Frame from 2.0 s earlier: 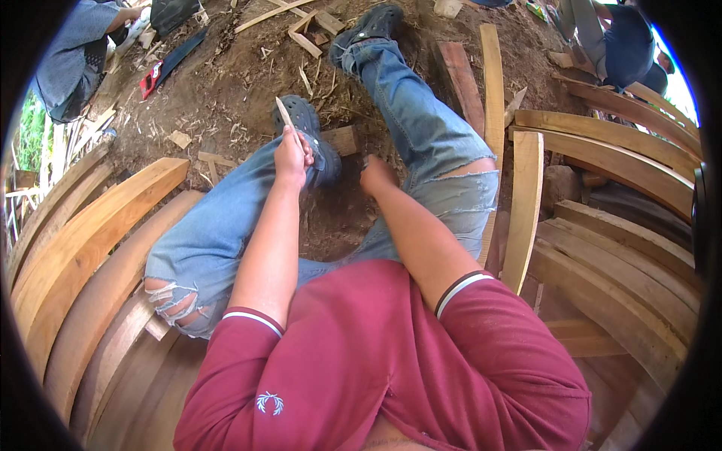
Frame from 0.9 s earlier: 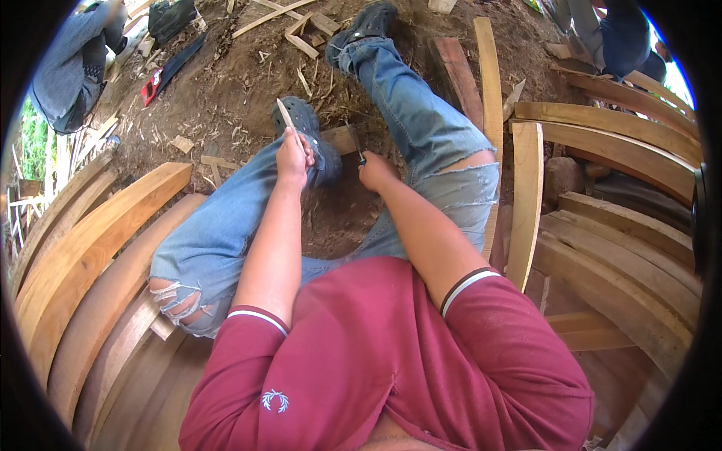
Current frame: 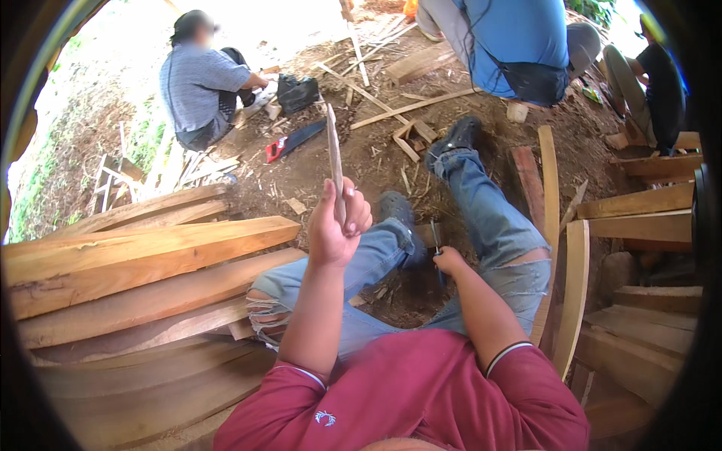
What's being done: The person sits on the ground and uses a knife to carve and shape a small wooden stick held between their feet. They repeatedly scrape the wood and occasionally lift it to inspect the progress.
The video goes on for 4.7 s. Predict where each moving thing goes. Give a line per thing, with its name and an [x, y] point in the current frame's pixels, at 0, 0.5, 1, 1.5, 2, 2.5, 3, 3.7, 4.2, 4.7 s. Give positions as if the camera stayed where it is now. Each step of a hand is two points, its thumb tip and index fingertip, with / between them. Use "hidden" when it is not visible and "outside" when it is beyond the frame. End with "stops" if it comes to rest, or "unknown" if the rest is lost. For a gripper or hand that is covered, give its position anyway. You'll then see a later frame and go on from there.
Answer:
pointed wooden stick: [336, 167] [295, 194] [324, 186] [331, 184] [370, 192] [421, 245] [427, 248] stops
knife with dark blue handle: [437, 248] [462, 247] [404, 206] [358, 173] [431, 215] [438, 268] [437, 277] stops
left hand: [325, 179]/[349, 195] [288, 213]/[313, 221] [324, 219]/[342, 222] [331, 226]/[348, 226] [365, 216]/[387, 223] [418, 245]/[427, 255] [422, 250]/[433, 264] stops
right hand: [435, 258]/[439, 254] [452, 254]/[456, 253] [404, 210]/[397, 211] [338, 183]/[341, 169] [425, 212]/[418, 206] [441, 262]/[433, 274] [440, 269]/[435, 282] stops

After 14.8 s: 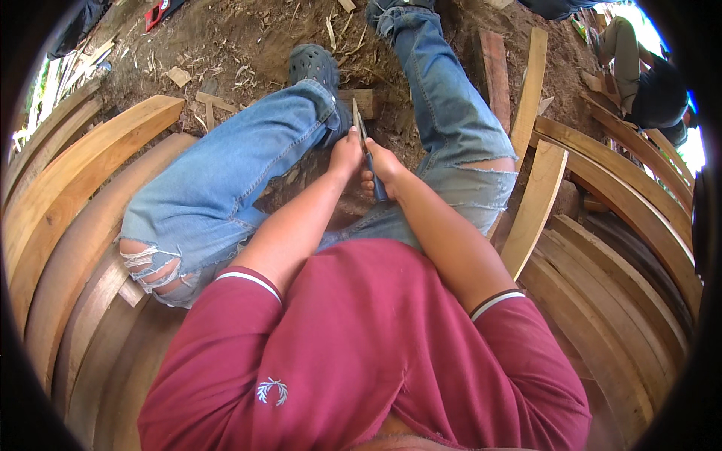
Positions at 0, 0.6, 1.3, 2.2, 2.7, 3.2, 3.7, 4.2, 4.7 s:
pointed wooden stick: [355, 121] [355, 121] [356, 121] [357, 122] [369, 13] outside hidden hidden hidden
knife with dark blue handle: [369, 156] [369, 158] [367, 154] [367, 147] [389, 120] [371, 139] [380, 136] stops
left hand: [353, 127]/[364, 146] [353, 126]/[365, 147] [353, 127]/[364, 148] [356, 122]/[365, 143] [352, 31]/[375, 70] outside/[246, 12] [147, 2]/[208, 9] [140, 0]/[198, 15] [108, 30]/[184, 22]
right hand: [370, 139]/[363, 161] [370, 141]/[366, 164] [368, 138]/[360, 159] [368, 131]/[361, 154] [383, 121]/[376, 136] [368, 154]/[377, 151] [381, 155]/[388, 139] [376, 158]/[386, 145] [374, 159]/[384, 145]

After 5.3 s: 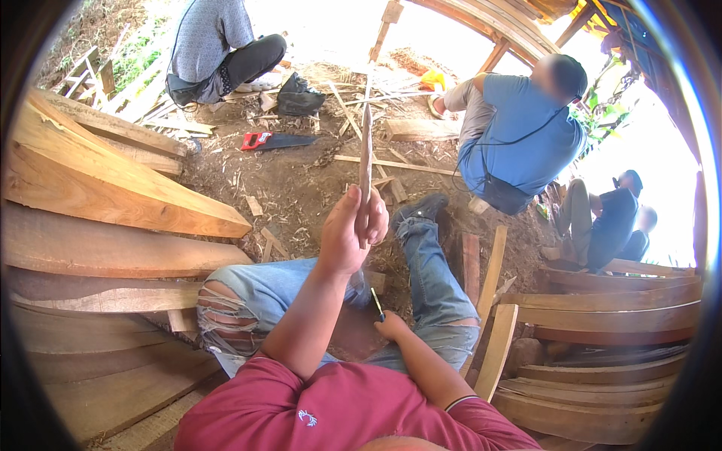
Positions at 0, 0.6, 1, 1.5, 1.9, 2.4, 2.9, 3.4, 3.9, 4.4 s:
pointed wooden stick: [365, 169] [376, 176] [383, 203] [369, 263] [367, 281] [367, 297] stops
left hand: [348, 186]/[376, 209] [363, 189]/[383, 209] [375, 210]/[387, 226] [366, 262]/[372, 276] [366, 280]/[370, 294] [367, 295]/[371, 309] stops
right hand: [375, 324]/[384, 316] [375, 322]/[386, 312] [373, 321]/[382, 314] [374, 316]/[376, 312] [383, 299]/[376, 310] [379, 303]/[383, 298] [377, 315]/[376, 302] [376, 319]/[379, 306] [378, 315]/[382, 305] [380, 312]/[381, 304]

